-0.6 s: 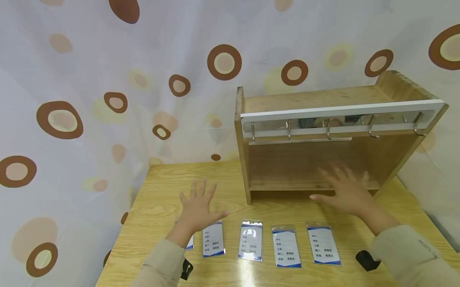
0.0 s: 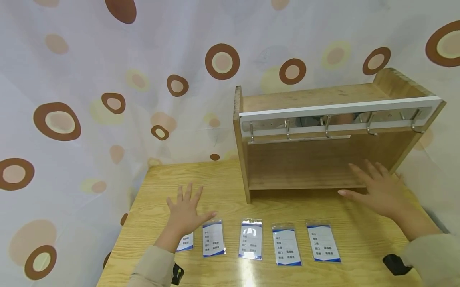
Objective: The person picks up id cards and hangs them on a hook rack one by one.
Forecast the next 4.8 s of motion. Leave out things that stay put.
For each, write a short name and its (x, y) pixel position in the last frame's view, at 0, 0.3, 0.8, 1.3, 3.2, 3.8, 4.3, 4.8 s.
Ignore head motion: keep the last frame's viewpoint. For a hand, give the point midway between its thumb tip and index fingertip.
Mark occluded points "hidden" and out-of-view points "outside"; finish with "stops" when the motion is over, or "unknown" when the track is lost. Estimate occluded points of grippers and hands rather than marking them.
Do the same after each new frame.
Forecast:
left hand: (216, 197) (210, 197) (196, 202) (189, 208) (186, 223) (190, 225) (188, 228) (186, 227)
right hand: (347, 175) (364, 170) (392, 165) (420, 151) unknown

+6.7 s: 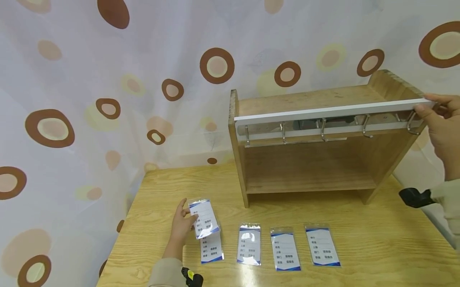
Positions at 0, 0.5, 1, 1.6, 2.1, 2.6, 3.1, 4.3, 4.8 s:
white and blue ID card in clear sleeve: (204, 218) (211, 211) (221, 203) (237, 192) (246, 183) (249, 177) (252, 171) (251, 168) (249, 165)
left hand: (198, 204) (207, 197) (215, 188) (229, 176) (235, 166) (239, 158) (243, 152) (247, 147) (246, 147)

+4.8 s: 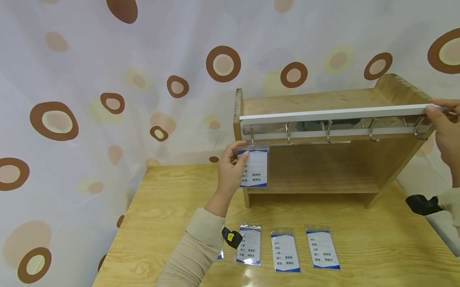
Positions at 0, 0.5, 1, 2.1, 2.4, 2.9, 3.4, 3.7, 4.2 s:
white and blue ID card in clear sleeve: (221, 254) (221, 254) (221, 254) (221, 254) (221, 254) (221, 254) (221, 254) (216, 234) (218, 236)
left hand: (251, 147) (250, 146) (245, 151) (226, 187) (223, 196) (216, 208) (214, 214) (215, 219) (216, 224)

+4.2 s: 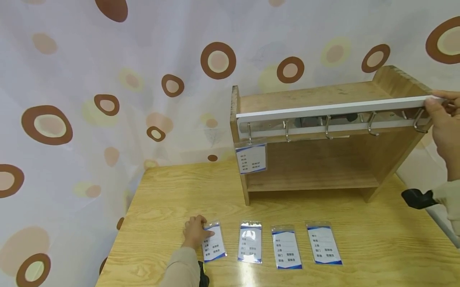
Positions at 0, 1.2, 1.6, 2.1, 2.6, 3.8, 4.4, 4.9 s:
white and blue ID card in clear sleeve: (213, 242) (216, 237) (215, 230) (222, 222) (237, 215) (270, 190) (283, 174) (288, 168)
left hand: (216, 224) (214, 218) (212, 211) (219, 202) (234, 194) (269, 170) (281, 154) (287, 147)

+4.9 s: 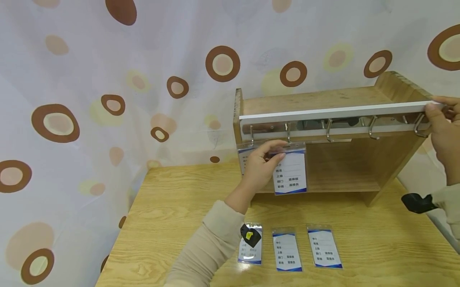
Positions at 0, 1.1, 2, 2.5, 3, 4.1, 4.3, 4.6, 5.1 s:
left hand: (289, 149) (292, 144) (281, 149) (274, 167) (269, 187) (258, 212) (256, 216) (255, 220) (255, 222)

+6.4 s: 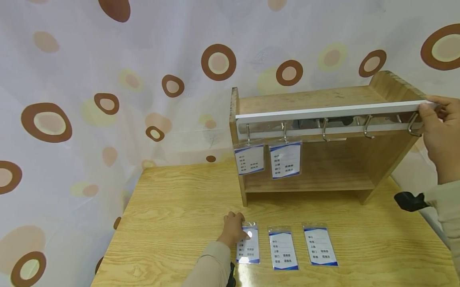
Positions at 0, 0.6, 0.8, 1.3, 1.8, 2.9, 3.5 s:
white and blue ID card in clear sleeve: (248, 243) (248, 241) (246, 241) (251, 234) (267, 227) (297, 199) (311, 186)
left hand: (252, 226) (250, 223) (249, 221) (255, 211) (269, 204) (297, 176) (308, 163)

